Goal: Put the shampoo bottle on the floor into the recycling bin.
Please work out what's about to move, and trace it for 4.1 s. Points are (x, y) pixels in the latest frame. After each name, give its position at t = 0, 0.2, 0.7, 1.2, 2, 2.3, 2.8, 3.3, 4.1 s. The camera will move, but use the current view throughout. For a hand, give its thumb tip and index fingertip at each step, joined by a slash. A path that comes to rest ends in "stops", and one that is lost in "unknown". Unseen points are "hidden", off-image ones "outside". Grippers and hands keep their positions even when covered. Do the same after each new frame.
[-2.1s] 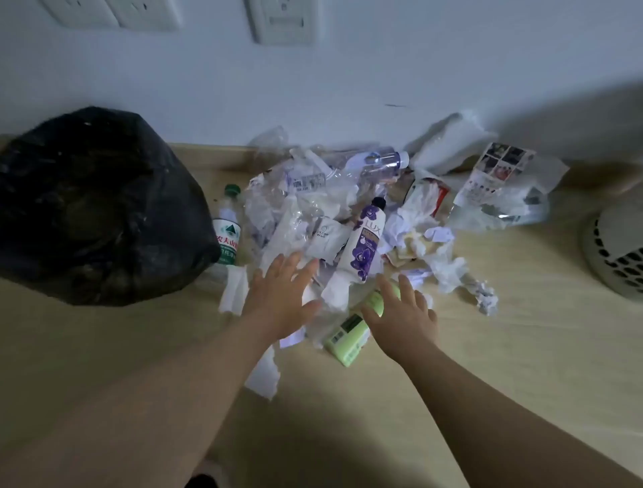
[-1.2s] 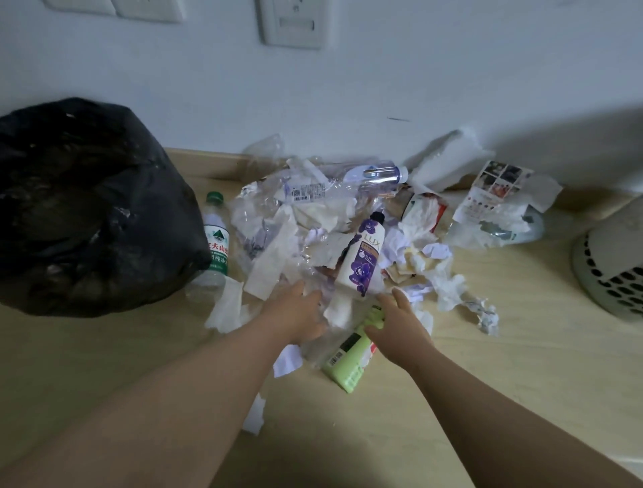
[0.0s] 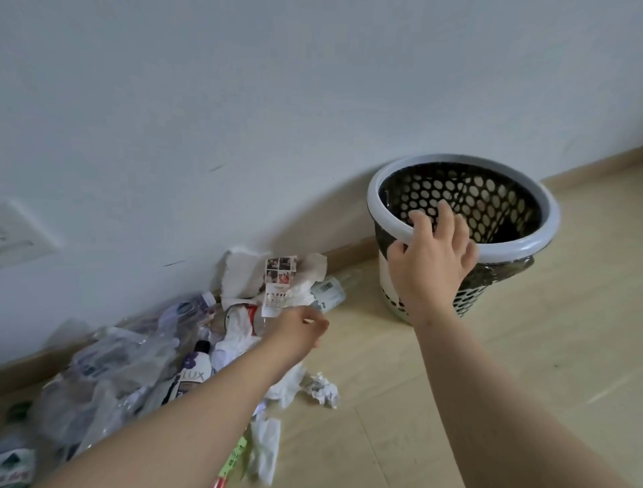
purple and white LUX shampoo bottle: (193, 374) (193, 374) (193, 374) (193, 374) (193, 374) (193, 374) (191, 393) (186, 394) (43, 282)
green drink bottle: (231, 460) (231, 460) (231, 460) (231, 460) (231, 460) (231, 460) outside outside (127, 302)
perforated bin with grey rim: (460, 231) (457, 233) (383, 294) (372, 304) stops
left hand: (325, 317)/(326, 319) (315, 324)/(319, 325) (235, 327)/(242, 322) (100, 397)/(109, 395) (68, 459)/(77, 443) (143, 429)/(153, 412) (186, 428)/(174, 403) (195, 425)/(183, 426) (13, 325)/(29, 313)
right hand: (406, 242)/(413, 214) (417, 257)/(413, 241) (260, 337)/(271, 312) (84, 390)/(98, 390) (195, 479)/(222, 405) (212, 449)/(228, 406) (203, 467)/(238, 408) (192, 450)/(226, 417) (91, 275)/(145, 222)

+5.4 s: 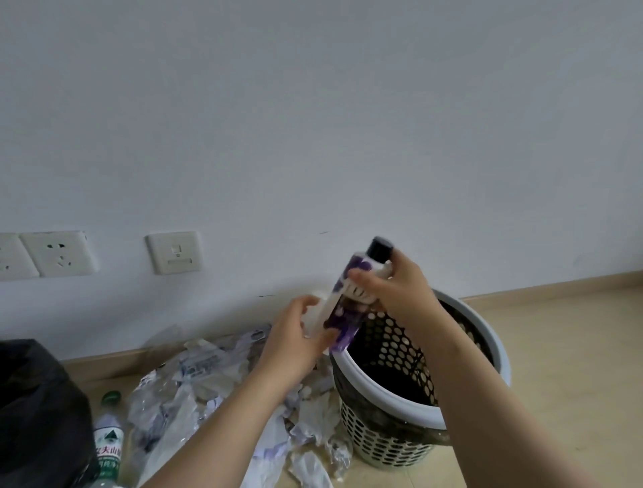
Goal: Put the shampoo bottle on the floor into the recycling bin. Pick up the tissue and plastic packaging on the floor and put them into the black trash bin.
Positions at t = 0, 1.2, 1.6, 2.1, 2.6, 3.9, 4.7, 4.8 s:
left hand: (338, 324)/(326, 299) (219, 401)/(221, 399) (206, 449)/(203, 427) outside/(201, 450) outside/(206, 450) (256, 430)/(255, 434) (217, 468)/(209, 453) outside/(206, 487)
right hand: (349, 268)/(360, 256) (275, 346)/(270, 331) (270, 453)/(268, 419) outside/(234, 436) outside (269, 450)/(261, 442) outside/(235, 475) outside

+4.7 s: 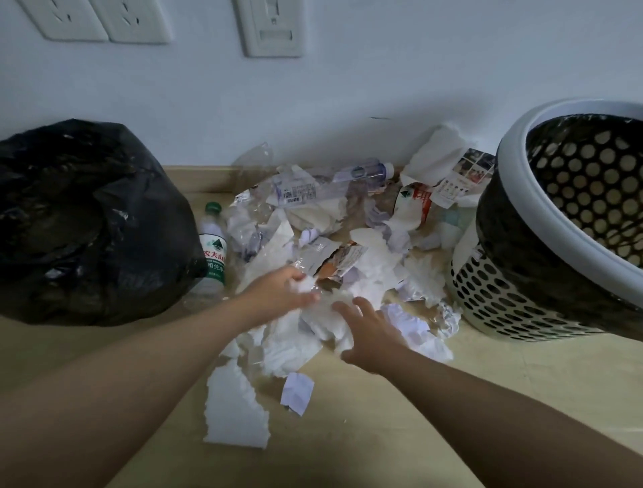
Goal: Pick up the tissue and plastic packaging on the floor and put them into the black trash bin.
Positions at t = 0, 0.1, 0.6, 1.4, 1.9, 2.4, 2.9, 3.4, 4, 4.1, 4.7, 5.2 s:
large white tissue: (286, 347) (288, 348) (289, 342) (112, 179) (16, 187) (59, 208) (94, 226) stops
frosted plastic packaging: hidden hidden hidden (244, 335) (244, 335) (244, 335) (244, 335) (244, 335) (244, 335) (244, 335) (250, 360) (249, 297)
clear crinkled plastic wrapper: hidden hidden hidden hidden hidden hidden (256, 305) (256, 305) (256, 305) (256, 305) (289, 314) (282, 272)
flat torn white tissue: (235, 410) (235, 410) (235, 410) (235, 410) (235, 410) (235, 410) (235, 410) (234, 393) (247, 435) stops
small lavender paper scrap: (296, 392) (296, 392) (296, 392) (296, 392) (296, 392) (296, 392) (296, 392) (292, 429) (292, 462) stops
crumpled white tissue: hidden hidden hidden hidden hidden hidden (296, 309) (296, 309) (279, 341) (276, 346) (308, 399) (308, 399)
left hand: (320, 292)/(309, 277) (307, 341)/(305, 305) (279, 314)/(295, 303) (18, 126)/(42, 128) outside (3, 167)/(24, 156) (244, 336)/(256, 308) (228, 397)/(226, 352) (271, 360)/(272, 325) (265, 368)/(268, 337) (233, 373)/(239, 343) (244, 326)/(244, 331)
right hand: (345, 346)/(333, 302) (363, 337)/(343, 319) (386, 286)/(377, 286) (163, 167)/(154, 158) outside/(15, 129) (121, 157)/(93, 151) (282, 328)/(278, 315) (302, 395)/(299, 365) (271, 338)/(268, 293) (279, 359)/(274, 320) (336, 357)/(322, 349) (299, 309)/(292, 299)

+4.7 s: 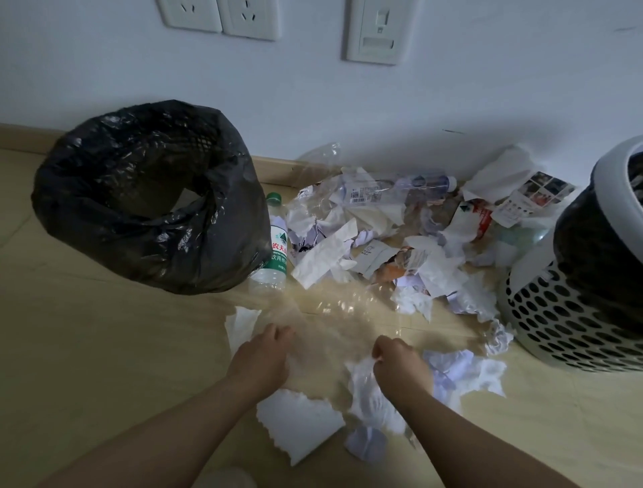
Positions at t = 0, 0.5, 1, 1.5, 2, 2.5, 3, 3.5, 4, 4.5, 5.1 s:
frosted plastic packaging: (309, 347) (316, 286) (257, 175) (132, 121) (127, 167) (131, 171) stops
clear crinkled plastic wrapper: (357, 307) (361, 265) (322, 155) (163, 123) (194, 157) stops
flat torn white tissue: (298, 423) (298, 423) (298, 423) (298, 423) (298, 423) (298, 423) (315, 426) (295, 379) (305, 417) stops
small white tissue piece: (241, 327) (241, 327) (241, 327) (241, 327) (241, 327) (241, 327) (241, 327) (241, 327) (337, 324) (336, 333) hidden
crumpled white tissue: (372, 395) (372, 395) (372, 395) (372, 395) (372, 395) (372, 395) (370, 347) (382, 350) (379, 341) (376, 324) (435, 328)
left hand: (286, 358)/(293, 330) (306, 313)/(306, 318) (261, 188)/(259, 188) (109, 120)/(103, 106) (160, 159)/(174, 141) (286, 323)/(293, 299) (321, 440)/(335, 377) (305, 350)/(304, 328) (328, 313)/(339, 302) (333, 311)/(337, 307) (447, 330)/(437, 298)
right hand: (389, 357)/(373, 348) (366, 304)/(359, 293) (328, 198)/(331, 167) (180, 146)/(154, 131) (247, 184)/(238, 164) (345, 339)/(346, 316) (355, 379)/(360, 335) (355, 479)/(343, 454) (374, 390)/(360, 350) (395, 306)/(381, 300) (441, 311)/(435, 300)

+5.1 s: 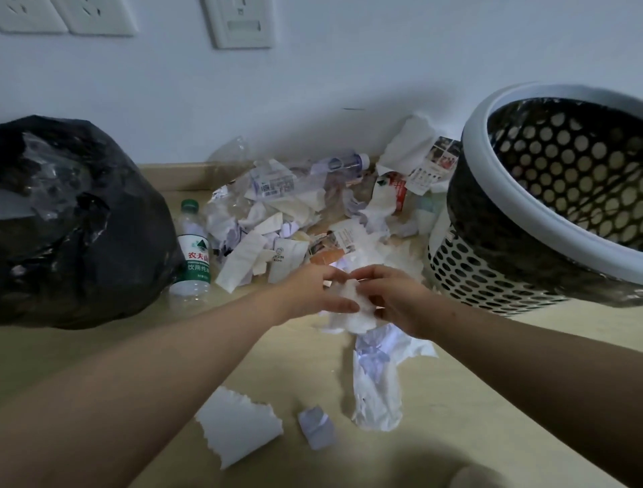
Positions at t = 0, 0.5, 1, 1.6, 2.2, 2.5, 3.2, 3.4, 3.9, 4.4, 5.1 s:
flat torn white tissue: (237, 425) (237, 425) (237, 425) (237, 425) (237, 425) (237, 425) (237, 425) (240, 433) (257, 362) (224, 314) (224, 314)
crumpled white tissue: (352, 307) (321, 302) (303, 315) (295, 326) (272, 352) (274, 343) (250, 377) (244, 378) (229, 381) (292, 373) (294, 365)
long crumpled white tissue: (379, 380) (379, 380) (379, 380) (379, 380) (375, 382) (370, 338) (363, 354) (362, 331) (360, 325) (340, 331) (325, 336)
folded lavender paper scrap: hidden hidden (317, 313) (318, 326) (297, 321) stops
crumpled lavender paper: (375, 345) (375, 345) (375, 345) (375, 345) (379, 346) (344, 320) (335, 309) stops
left hand: (361, 307)/(354, 276) (322, 269)/(326, 277) (295, 285)/(285, 301) (291, 305)/(288, 298) (282, 325)/(289, 314) (276, 313)/(288, 308) (287, 361)/(287, 342) (241, 429)/(273, 388) (254, 357)/(260, 327) (328, 356)/(330, 308) (321, 343)/(321, 338)
right hand: (355, 289)/(346, 280) (332, 321)/(326, 297) (333, 300)/(333, 304) (349, 322)/(345, 319) (401, 371)/(371, 320) (380, 313)/(375, 292) (367, 373)/(356, 328) (375, 345)/(359, 304) (377, 327)/(376, 323) (348, 329)/(348, 344) (336, 325)/(338, 327)

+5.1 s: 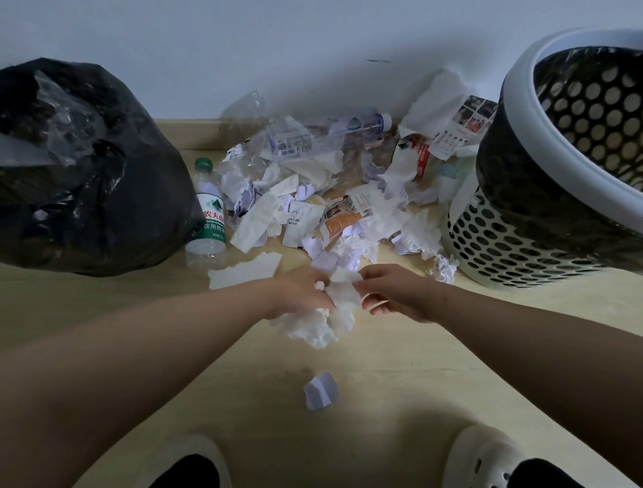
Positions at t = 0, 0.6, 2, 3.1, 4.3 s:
crumpled white tissue: (309, 324) (316, 281) (49, 140) (64, 166) (64, 166)
long crumpled white tissue: (342, 297) (325, 276) (45, 139) (64, 166) (64, 166)
folded lavender paper scrap: (323, 261) hidden hidden hidden (298, 321)
crumpled lavender paper: (347, 276) (347, 276) (347, 276) (347, 276) (361, 328)
left hand: (336, 304)/(336, 300) (327, 243)/(323, 244) (68, 140)/(66, 141) (147, 125)/(150, 99) (267, 363)/(278, 341)
right hand: (351, 288)/(353, 289) (340, 264)/(348, 263) (175, 158)/(168, 160) (286, 215)/(283, 219) (367, 314)/(359, 305)

